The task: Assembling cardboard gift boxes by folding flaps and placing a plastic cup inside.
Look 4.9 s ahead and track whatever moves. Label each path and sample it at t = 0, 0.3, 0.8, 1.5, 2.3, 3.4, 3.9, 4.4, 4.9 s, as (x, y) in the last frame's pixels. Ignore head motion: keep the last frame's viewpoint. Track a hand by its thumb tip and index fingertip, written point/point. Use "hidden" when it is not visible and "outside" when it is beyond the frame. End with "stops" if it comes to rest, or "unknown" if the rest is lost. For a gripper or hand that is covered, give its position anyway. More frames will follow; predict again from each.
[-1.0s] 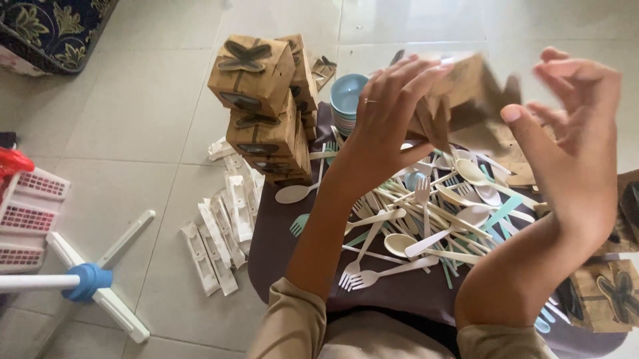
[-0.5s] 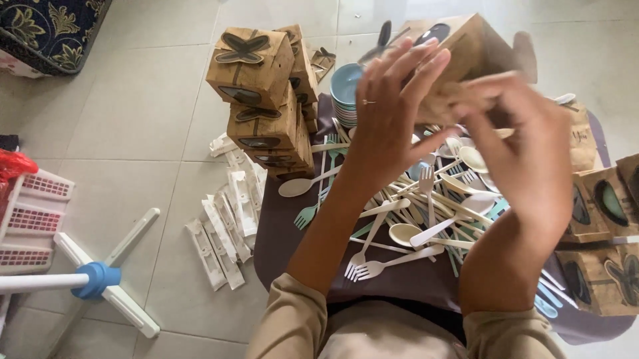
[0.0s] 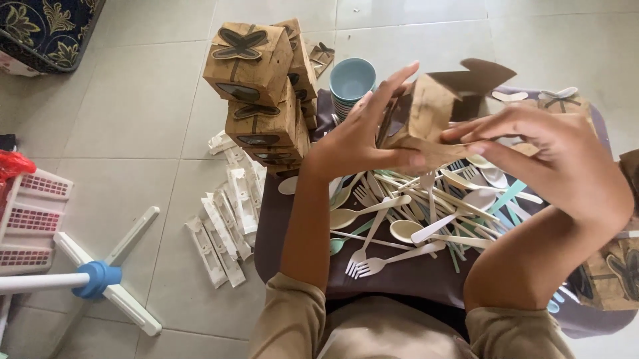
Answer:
brown cardboard gift box: (439, 115) (432, 103) (431, 93) (431, 97) (438, 65) (432, 63) (428, 71) (414, 63) (419, 63)
left hand: (421, 164)/(417, 64) (435, 162)/(407, 50) (442, 157)/(404, 51) (444, 165)/(411, 55) (402, 90)/(387, 43) (431, 125)/(398, 50) (435, 134)/(423, 83) (424, 123)/(402, 72) (431, 126)/(403, 92)
right hand: (476, 153)/(472, 142) (470, 122)/(478, 127) (470, 102)/(480, 106) (462, 106)/(476, 63) (474, 112)/(502, 42) (462, 108)/(503, 31) (471, 80)/(466, 72) (468, 97)/(471, 73) (451, 90)/(469, 74)

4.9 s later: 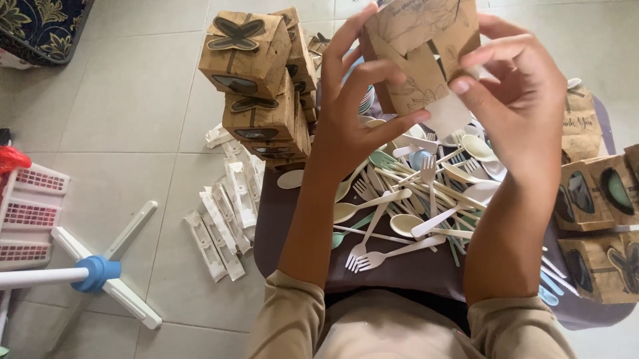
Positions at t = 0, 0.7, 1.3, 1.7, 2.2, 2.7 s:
brown cardboard gift box: (419, 52) (421, 53) (434, 54) (446, 50) (431, 52) (432, 52)
left hand: (432, 118)/(403, 83) (423, 112)/(395, 76) (432, 126)/(426, 74) (450, 121)/(443, 71) (443, 110)/(411, 50) (444, 110)/(418, 65)
right hand: (452, 80)/(471, 63) (466, 106)/(464, 74) (486, 87)/(488, 88) (461, 68)/(507, 37) (445, 88)/(473, 36) (439, 101)/(469, 51)

